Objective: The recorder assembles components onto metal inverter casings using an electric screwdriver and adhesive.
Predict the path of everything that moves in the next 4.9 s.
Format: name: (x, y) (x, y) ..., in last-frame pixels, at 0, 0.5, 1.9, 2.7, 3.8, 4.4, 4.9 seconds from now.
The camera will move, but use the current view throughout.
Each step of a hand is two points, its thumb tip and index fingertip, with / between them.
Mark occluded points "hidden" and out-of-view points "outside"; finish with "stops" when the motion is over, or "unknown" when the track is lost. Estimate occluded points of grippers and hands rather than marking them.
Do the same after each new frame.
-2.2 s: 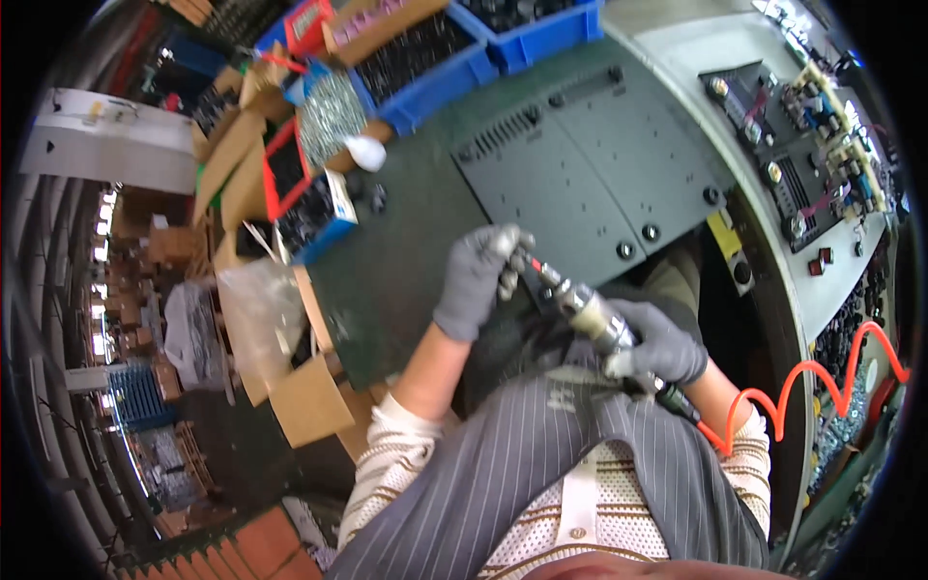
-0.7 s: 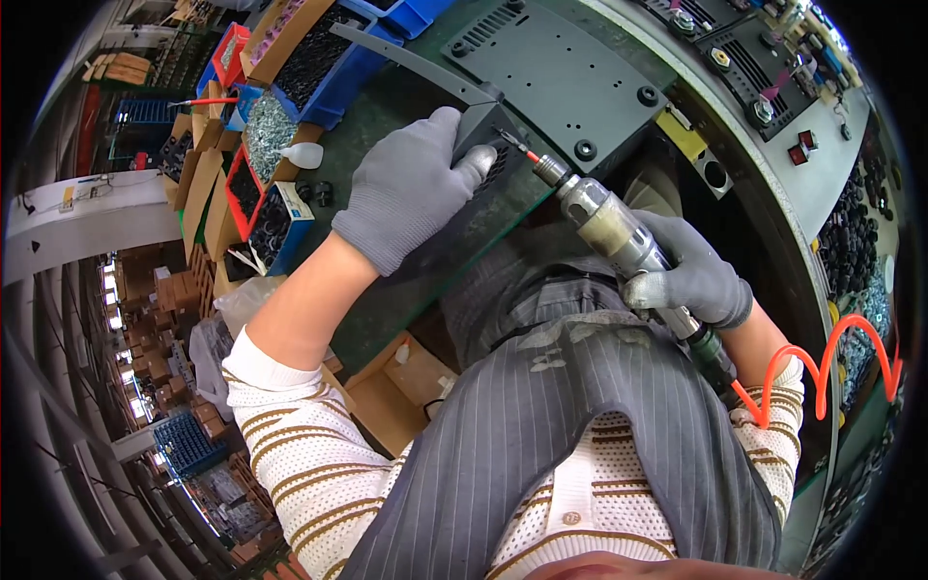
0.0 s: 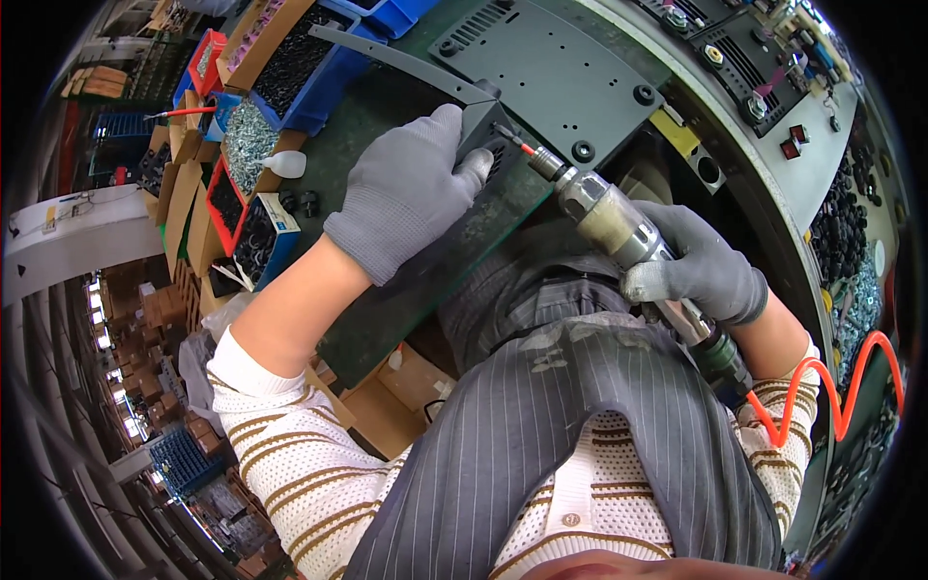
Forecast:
powered screwdriver with orange coiled hose: (626, 236) (732, 243) (779, 152) stops
black L-shaped metal casing: (476, 123) (443, 164) (449, 178) (457, 154) stops
black L-shaped metal casing: (551, 75) (551, 75) (591, 130) (542, 49) (568, 30) (568, 30) (580, 60)
black socket with red switch: hidden hidden hidden hidden hidden (681, 30) (619, 1)
left hand: (485, 153)/(447, 138) (358, 181)/(369, 160) (370, 281)/(288, 236) (469, 237)/(450, 220) (641, 237)/(652, 214) (606, 302)/(643, 290) (601, 15)/outside
right hand: (626, 292)/(598, 234) (729, 280)/(712, 245) (598, 251)/(567, 264) (583, 44)/(585, 18) (638, 237)/(634, 217) (693, 71)/(683, 3) (643, 16)/outside

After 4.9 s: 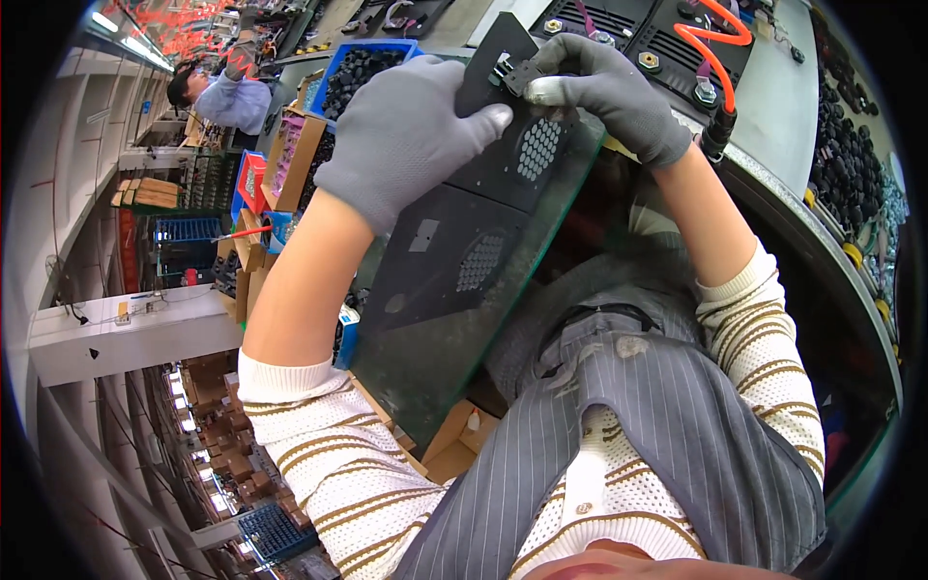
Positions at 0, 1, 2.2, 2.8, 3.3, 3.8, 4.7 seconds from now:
black L-shaped metal casing: (442, 254) (442, 254) (442, 254) (442, 254) (442, 254) (442, 254) (435, 213)
black L-shaped metal casing: (508, 145) (514, 157) (524, 155) (515, 143) (508, 114) stops
black socket with red switch: (516, 78) (513, 75) (522, 80) (502, 66) stops
black socket with red switch: hidden hidden hidden hidden (382, 120) (480, 224) (434, 238)
left hand: (498, 106)/(456, 82) (536, 98)/(486, 89) (518, 77)/(486, 80) (504, 83)/(451, 90) outside (313, 198)/(320, 170) (452, 259)/(405, 245)
right hand: (532, 86)/(523, 71) (540, 78)/(514, 54) (529, 66)/(486, 44) (515, 67)/(483, 48) (473, 127)/(465, 16) (493, 225)/(443, 172) (428, 233)/(451, 209)

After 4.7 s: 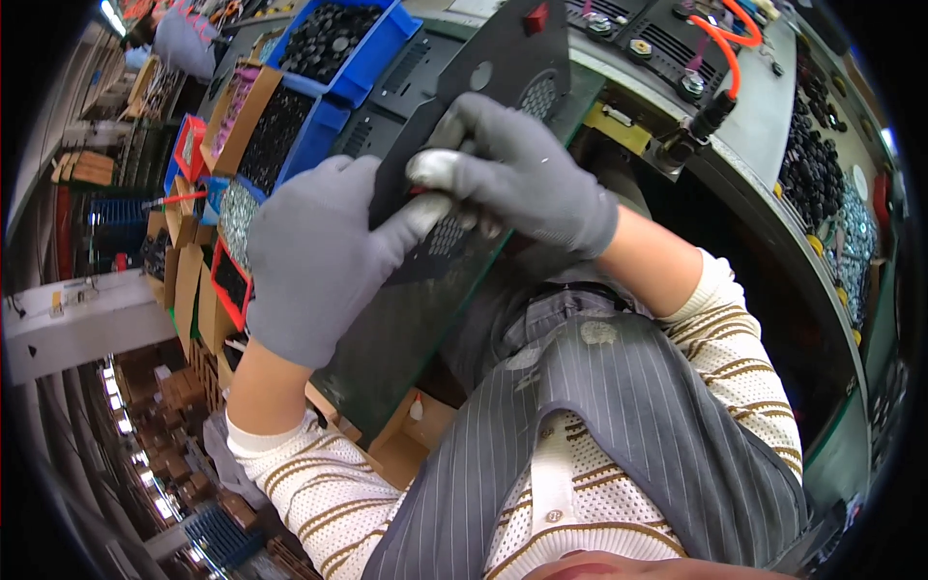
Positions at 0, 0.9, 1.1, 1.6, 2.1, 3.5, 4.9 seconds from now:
black L-shaped metal casing: (406, 167) (439, 203) (445, 176) (426, 188) stops
black L-shaped metal casing: (486, 70) (486, 70) (486, 70) (486, 70) (486, 70) (486, 70) (560, 71)
black socket with red switch: (420, 183) (429, 164) (440, 135) stops
black plastic cable gland: (305, 274) (305, 274) (305, 274) (305, 274) hidden (436, 323) (578, 50)
black plastic ring nut: hidden hidden hidden hidden hidden (257, 304) (515, 43)
left hand: (440, 209)/(379, 193) (398, 134)/(361, 163) (204, 251)/(216, 230) (291, 276)/(277, 252) (326, 295)/(312, 274) (256, 292)/(255, 296) (499, 57)/(512, 44)
right hand: (415, 176)/(439, 155) (463, 156)/(458, 81) (468, 142)/(466, 69) (473, 340)/(438, 315) (342, 290)/(313, 264) (441, 342)/(413, 326) (539, 67)/(557, 39)

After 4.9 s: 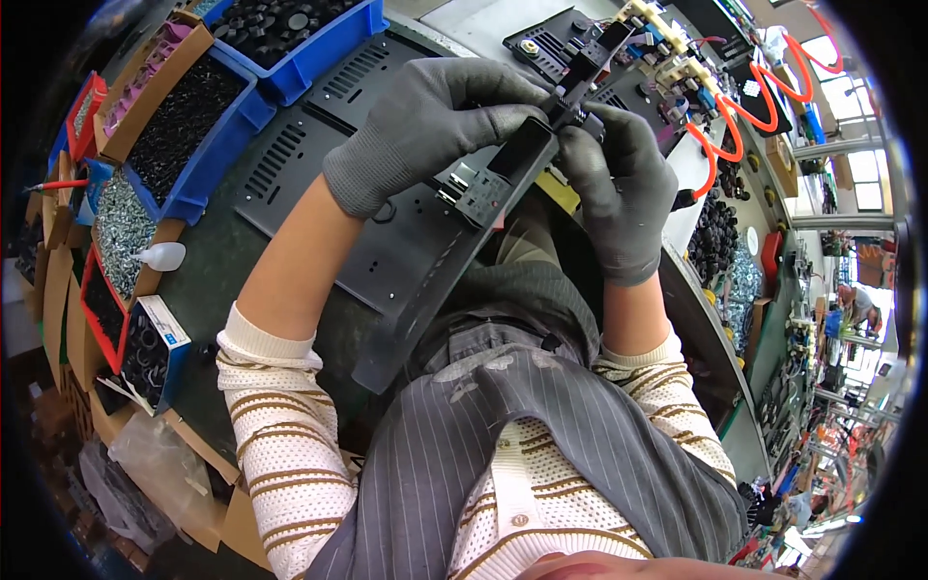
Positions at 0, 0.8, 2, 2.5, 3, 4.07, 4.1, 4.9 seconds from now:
black L-shaped metal casing: (399, 254) (399, 254) (399, 254) (399, 254) (399, 254) (373, 222) (373, 221) (388, 223)
black L-shaped metal casing: (529, 123) (500, 152) (525, 140) (506, 177) (435, 129) stops
black socket with red switch: (478, 196) (478, 196) (478, 196) (478, 196) (478, 196) (470, 156) (466, 158) (445, 126)
black plastic cable gland: (584, 123) (588, 133) (580, 136) (560, 171) (579, 139) stops
black plastic cable gland: (199, 359) (199, 359) hidden hidden (203, 362) (464, 294) (465, 292) (485, 248)
black plastic ring nut: (551, 104) (577, 112) (564, 109) hidden hidden hidden hidden hidden
left hand: (534, 115)/(539, 101) (551, 118)/(575, 88) (562, 109)/(567, 99) (472, 96)/(473, 88) (206, 368)/(182, 355) (392, 321)/(379, 298) (395, 324)/(382, 301) (353, 224)/(354, 211)
right hand: (561, 136)/(582, 111) (571, 136)/(581, 126) (553, 147)/(582, 112) (564, 136)/(538, 130) (454, 348)/(453, 335) (490, 293)/(443, 260) (494, 292)/(445, 258) (488, 274)/(491, 207)

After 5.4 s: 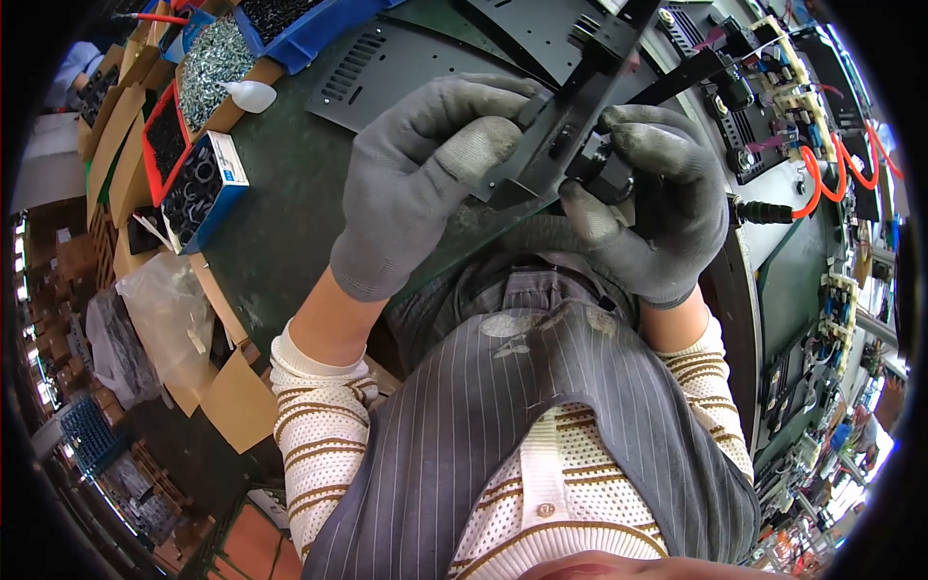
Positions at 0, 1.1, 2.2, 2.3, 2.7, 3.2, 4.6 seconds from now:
black L-shaped metal casing: (522, 116) (468, 97) (597, 95) (595, 94) (565, 98) (497, 94) (511, 124)
black socket with red switch: (605, 39) (612, 46) (609, 38) (607, 36) (610, 35) (620, 46) (651, 52)
black plastic cable gland: (600, 167) (620, 152) (624, 165) (622, 161) (629, 160) (626, 183) (652, 161)
black plastic ring nut: (534, 112) (580, 125) hidden hidden hidden (584, 146) (623, 131)
small white glue bottle: (251, 96) (251, 96) (251, 96) (251, 96) (251, 96) (251, 96) (265, 79)
left hand: (498, 125)/(516, 101) (570, 146)/(581, 95) (416, 9)/(543, 19) outside (533, 88)/(575, 38) (577, 193)/(593, 112) (280, 77)/(256, 96)
right hand: (565, 188)/(621, 132) (581, 165)/(602, 125) (554, 184)/(600, 123) (554, 182)/(598, 123) (553, 195)/(608, 133) (555, 213)/(610, 148) (577, 177)/(587, 153)

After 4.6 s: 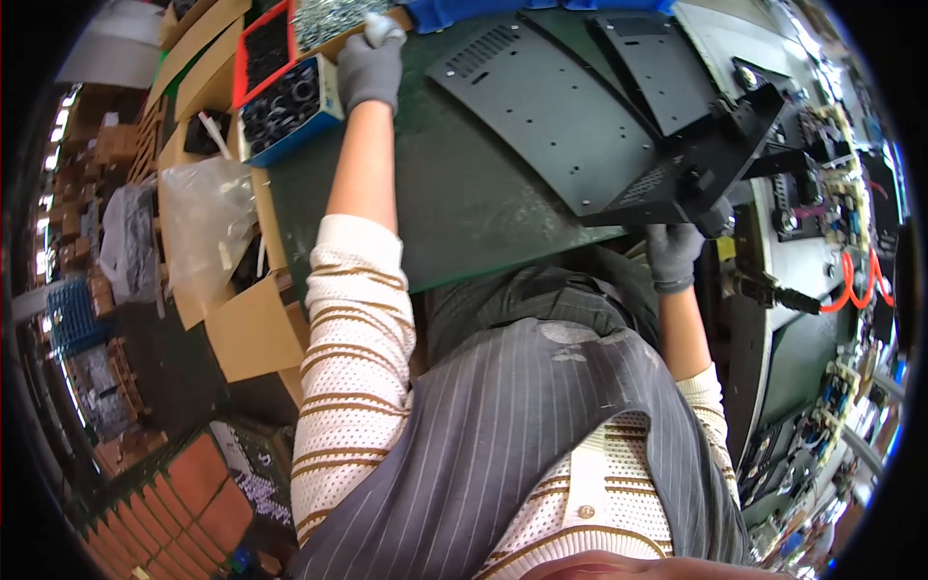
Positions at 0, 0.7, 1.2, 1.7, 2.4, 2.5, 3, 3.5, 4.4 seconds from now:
black L-shaped metal casing: (594, 145) (657, 152) (719, 168) (722, 180) (574, 139) (582, 138) (588, 190) (593, 207) (601, 236)
black socket with red switch: (734, 119) (738, 133) (746, 135) (746, 144) (664, 140) (657, 139) (656, 175) (656, 189) (657, 214)
black plastic cable gland: (710, 215) (715, 243) (730, 252) (728, 264) (614, 236) (607, 239) (608, 290) (608, 304) (609, 330)
black plastic ring nut: (692, 181) (693, 209) (701, 215) (709, 222) (594, 212) (586, 215) (581, 261) (578, 274) (572, 299)
small white glue bottle: (380, 29) (568, 133) (618, 136) (613, 130) (700, 0) (744, 28) (793, 99) (797, 116) (790, 124)
left hand: (399, 31)/(367, 41) (550, 189)/(583, 119) (585, 164)/(635, 127) (581, 166)/(631, 129) (671, 17)/outside (708, 36)/(734, 13) (757, 79)/(782, 67) (792, 97)/(817, 96) (826, 125)/(830, 110)
right hand: (642, 210)/(657, 191) (636, 212)/(648, 195) (642, 210)/(646, 200) (637, 212)/(649, 199) (631, 207)/(641, 205) stops

